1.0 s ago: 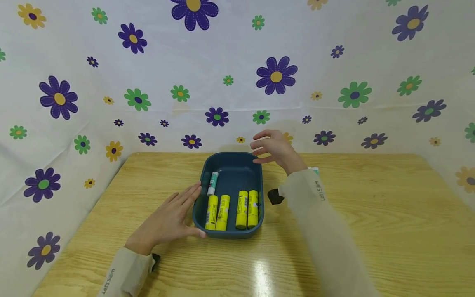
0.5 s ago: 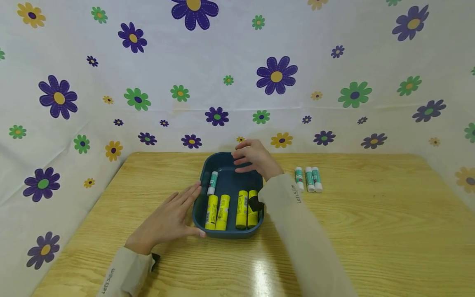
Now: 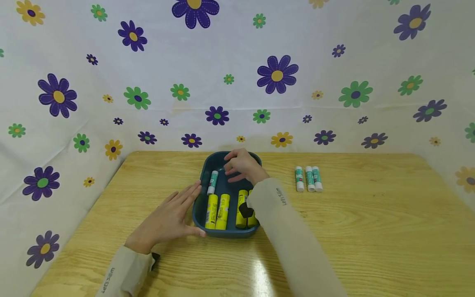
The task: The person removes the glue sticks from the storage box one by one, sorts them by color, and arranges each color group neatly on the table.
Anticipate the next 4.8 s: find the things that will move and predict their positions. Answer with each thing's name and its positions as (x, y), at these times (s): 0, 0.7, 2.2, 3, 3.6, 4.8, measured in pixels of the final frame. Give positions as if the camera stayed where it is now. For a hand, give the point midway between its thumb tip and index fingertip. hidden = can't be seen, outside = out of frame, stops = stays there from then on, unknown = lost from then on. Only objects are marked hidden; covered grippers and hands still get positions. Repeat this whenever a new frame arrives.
green and white glue stick: (213, 181) (213, 181) (219, 163) (247, 158) (274, 159) (320, 164)
right hand: (227, 163) (219, 174) (221, 156) (249, 151) (275, 152) (319, 156)

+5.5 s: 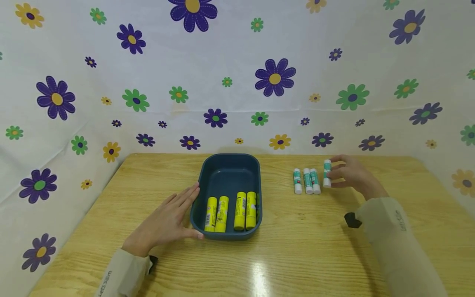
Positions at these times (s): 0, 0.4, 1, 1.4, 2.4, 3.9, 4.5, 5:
green and white glue stick: (327, 173) (326, 178) (324, 180) stops
right hand: (327, 167) (326, 171) (323, 174) (324, 174) (298, 151) (223, 161) (216, 174) (219, 176)

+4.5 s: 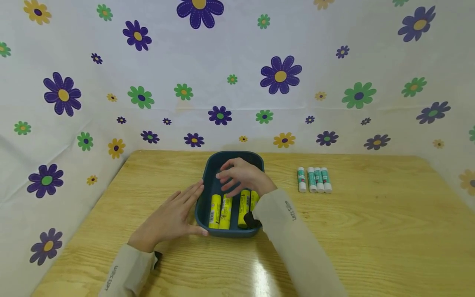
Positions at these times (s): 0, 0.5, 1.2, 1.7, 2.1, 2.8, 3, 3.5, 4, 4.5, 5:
yellow glue stick: (226, 212) (226, 212) (223, 211) (219, 211) (218, 210) (216, 210) (218, 205) (239, 190) (265, 190) (288, 198) (305, 211)
right hand: (220, 172) (224, 173) (227, 190) (221, 200) (221, 201) (218, 201) (220, 195) (243, 179) (267, 178) (288, 186) (304, 199)

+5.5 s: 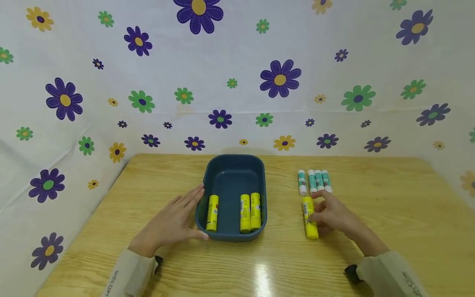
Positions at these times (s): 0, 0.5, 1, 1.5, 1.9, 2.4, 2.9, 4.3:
right hand: (309, 206) (307, 206) (307, 204) (308, 200) (284, 177) (246, 176) (228, 192) (214, 208)

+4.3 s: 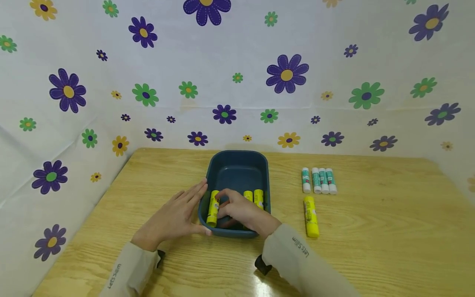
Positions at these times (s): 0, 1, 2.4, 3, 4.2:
yellow glue stick: (213, 208) (217, 201) (260, 188) (283, 192) (329, 212)
right hand: (217, 204) (219, 195) (261, 178) (284, 181) (326, 199)

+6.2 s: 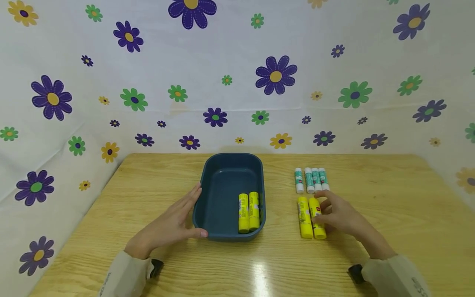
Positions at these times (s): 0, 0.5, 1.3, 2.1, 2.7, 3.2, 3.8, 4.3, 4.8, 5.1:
yellow glue stick: (243, 213) (243, 213) (243, 213) (243, 213) (233, 215) (214, 212) (208, 211) (211, 213) (217, 205) (225, 201)
right hand: (312, 205) (310, 178) (258, 172) (235, 188) (228, 193) (223, 198) (215, 199) (211, 204) (216, 192) (224, 187)

